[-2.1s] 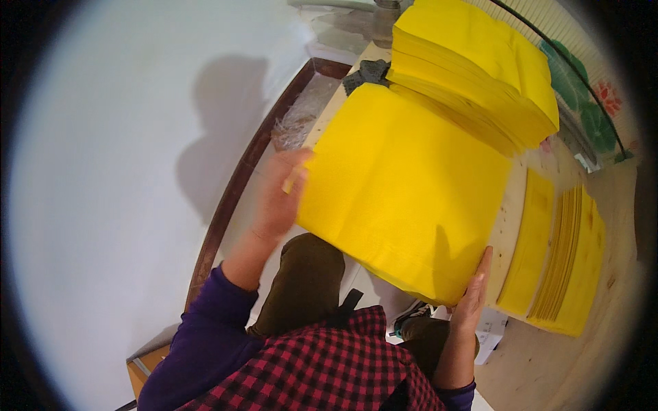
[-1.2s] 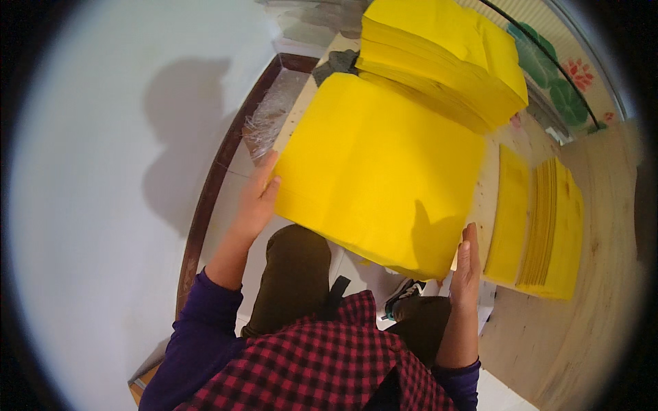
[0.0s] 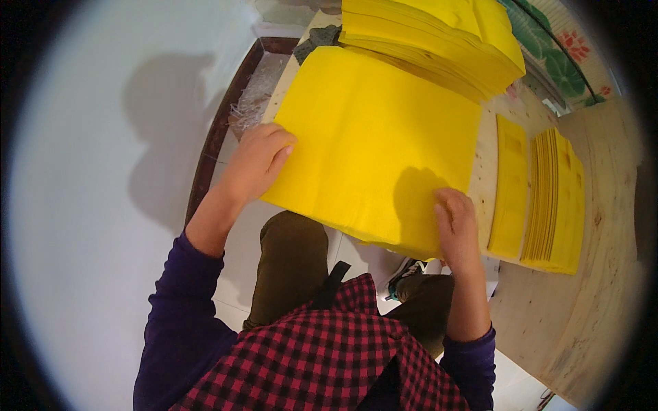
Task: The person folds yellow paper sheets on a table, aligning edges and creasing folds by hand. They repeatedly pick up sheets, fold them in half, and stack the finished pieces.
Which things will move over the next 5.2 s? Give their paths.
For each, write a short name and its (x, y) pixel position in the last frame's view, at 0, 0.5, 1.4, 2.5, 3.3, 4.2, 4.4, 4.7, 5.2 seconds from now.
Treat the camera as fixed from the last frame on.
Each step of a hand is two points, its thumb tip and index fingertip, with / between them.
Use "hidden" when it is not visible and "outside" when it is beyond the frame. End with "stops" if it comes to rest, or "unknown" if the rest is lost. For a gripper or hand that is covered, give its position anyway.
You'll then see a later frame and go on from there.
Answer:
stack of yellow sheets: (375, 149) (367, 148) (369, 150) (388, 148) (376, 145) (346, 150) (347, 145) (369, 144) (371, 143)
dark gray cloth: (318, 40) (318, 40) (318, 40) (318, 40) (318, 40) (324, 52) (294, 29) outside (515, 216)
left hand: (288, 149)/(293, 139) (270, 153)/(279, 144) (269, 177)/(271, 164) (399, 212)/(415, 200) (406, 212)/(418, 200) (431, 224)/(445, 208) (430, 214)/(441, 196) (428, 229)/(433, 216) (417, 226)/(427, 208)
right hand: (438, 205)/(440, 191) (446, 201)/(446, 186) (443, 221)/(445, 201) (448, 229)/(447, 225) (471, 207)/(470, 205) (323, 39)/(327, 37) (293, 15)/(300, 14) outside (542, 195)/(530, 190)

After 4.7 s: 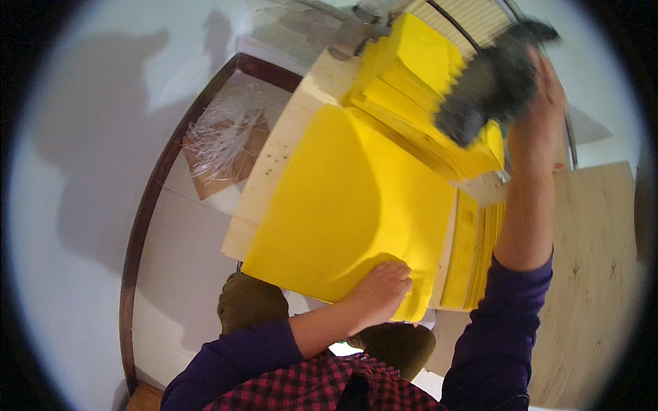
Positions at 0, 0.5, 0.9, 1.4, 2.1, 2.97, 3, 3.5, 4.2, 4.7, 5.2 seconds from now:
stack of yellow sheets: (350, 211) (360, 217) (368, 222) (378, 227) (396, 239) (392, 230) (392, 230) (390, 229) (387, 229) (389, 230) (394, 232)
dark gray cloth: (491, 84) (472, 282) (438, 261) stops
left hand: (400, 296)/(405, 284) (393, 294)/(402, 279) (388, 289)/(399, 274) (391, 285)/(401, 272) (396, 292)/(410, 276) (400, 303)/(415, 283) (400, 303)/(415, 283) (400, 304)/(415, 283) (405, 303)/(415, 282) (410, 290)/(414, 277) (411, 280)/(413, 274)
right hand: (507, 65)/(510, 47) (492, 263)/(482, 258) (446, 263)/(443, 259) (426, 298)/(421, 294) (409, 304)/(415, 290) (410, 304)/(416, 290) (411, 303)/(416, 290) (416, 294)/(417, 288) (413, 295)/(425, 281) (419, 288)/(426, 283) (423, 298)/(428, 293)

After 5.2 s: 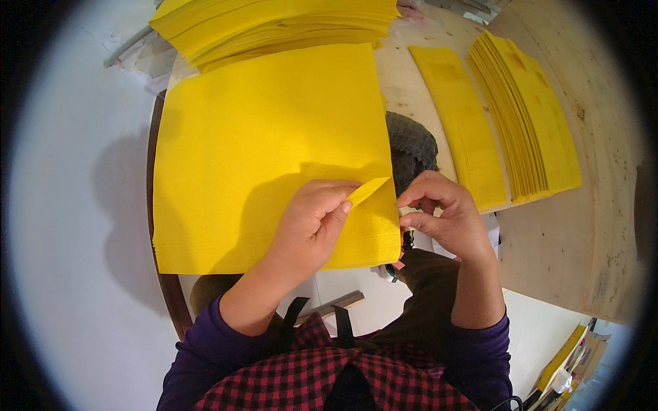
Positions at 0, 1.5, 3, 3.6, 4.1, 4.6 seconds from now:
left hand: (349, 204)/(355, 194) (343, 209)/(349, 195) (340, 209)/(344, 194) (341, 208)/(346, 193) (345, 207)/(347, 193) (349, 225)/(354, 192)
right hand: (401, 221)/(406, 210) (386, 217)/(392, 211) (422, 156)/(428, 152) (429, 185)/(431, 166) (388, 212)/(391, 206) (387, 197)/(392, 191)

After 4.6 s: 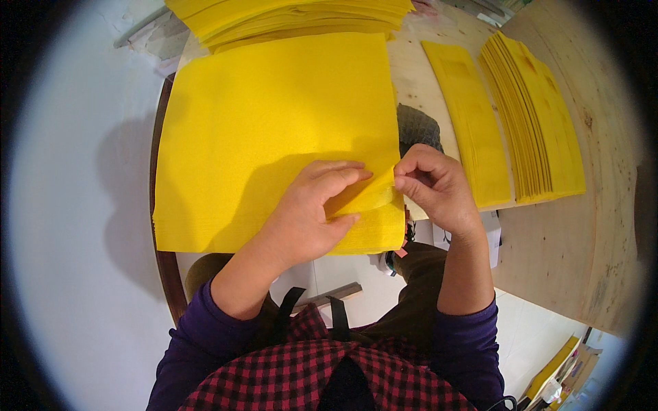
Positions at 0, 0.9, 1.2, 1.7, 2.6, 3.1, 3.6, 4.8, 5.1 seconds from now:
left hand: (354, 209)/(361, 176) (360, 219)/(361, 182) (350, 196)/(356, 182) (352, 198)/(354, 184) (349, 195)/(354, 186) (358, 216)/(365, 182) (348, 196)/(353, 186) stops
right hand: (394, 182)/(399, 177) (393, 193)/(397, 188) (403, 191)/(407, 181) (393, 206)/(397, 199) (393, 212)/(397, 203) (393, 195)/(398, 190) (396, 220)/(398, 206) (399, 212)/(402, 199) (396, 219)/(396, 204)

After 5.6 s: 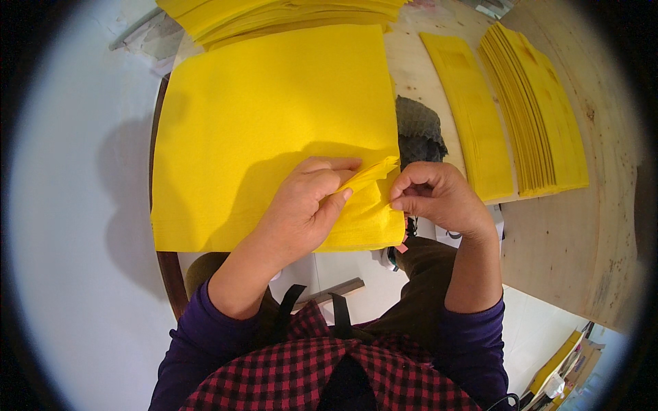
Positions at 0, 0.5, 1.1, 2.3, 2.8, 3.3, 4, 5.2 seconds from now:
dark gray cloth: (419, 129) (419, 129) (419, 129) (419, 149) (417, 127) stops
left hand: (347, 194)/(351, 182) (355, 221)/(363, 179) (339, 198)/(353, 180) (342, 193)/(351, 182) (342, 196)/(350, 183) (351, 195)/(354, 183) (347, 205)/(358, 176) (348, 198)/(351, 184)
right hand: (392, 210)/(395, 200) (392, 190)/(393, 190) (397, 216)/(397, 201) (436, 137)/(439, 140) (399, 208)/(399, 195) (394, 190)/(397, 188) (404, 176)/(405, 170) (397, 204)/(400, 200)

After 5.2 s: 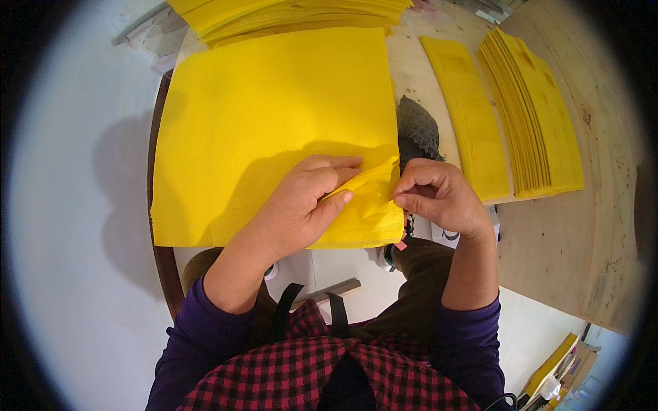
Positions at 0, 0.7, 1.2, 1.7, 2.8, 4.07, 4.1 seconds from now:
left hand: (348, 195)/(351, 181) (356, 210)/(359, 175) (355, 235)/(363, 176) (340, 208)/(358, 178) (348, 215)/(363, 177) (353, 227)/(362, 176) (353, 229)/(362, 177)
right hand: (396, 202)/(399, 198) (395, 193)/(399, 195) (398, 189)/(397, 190) (401, 181)/(403, 180) (394, 194)/(397, 190) stops

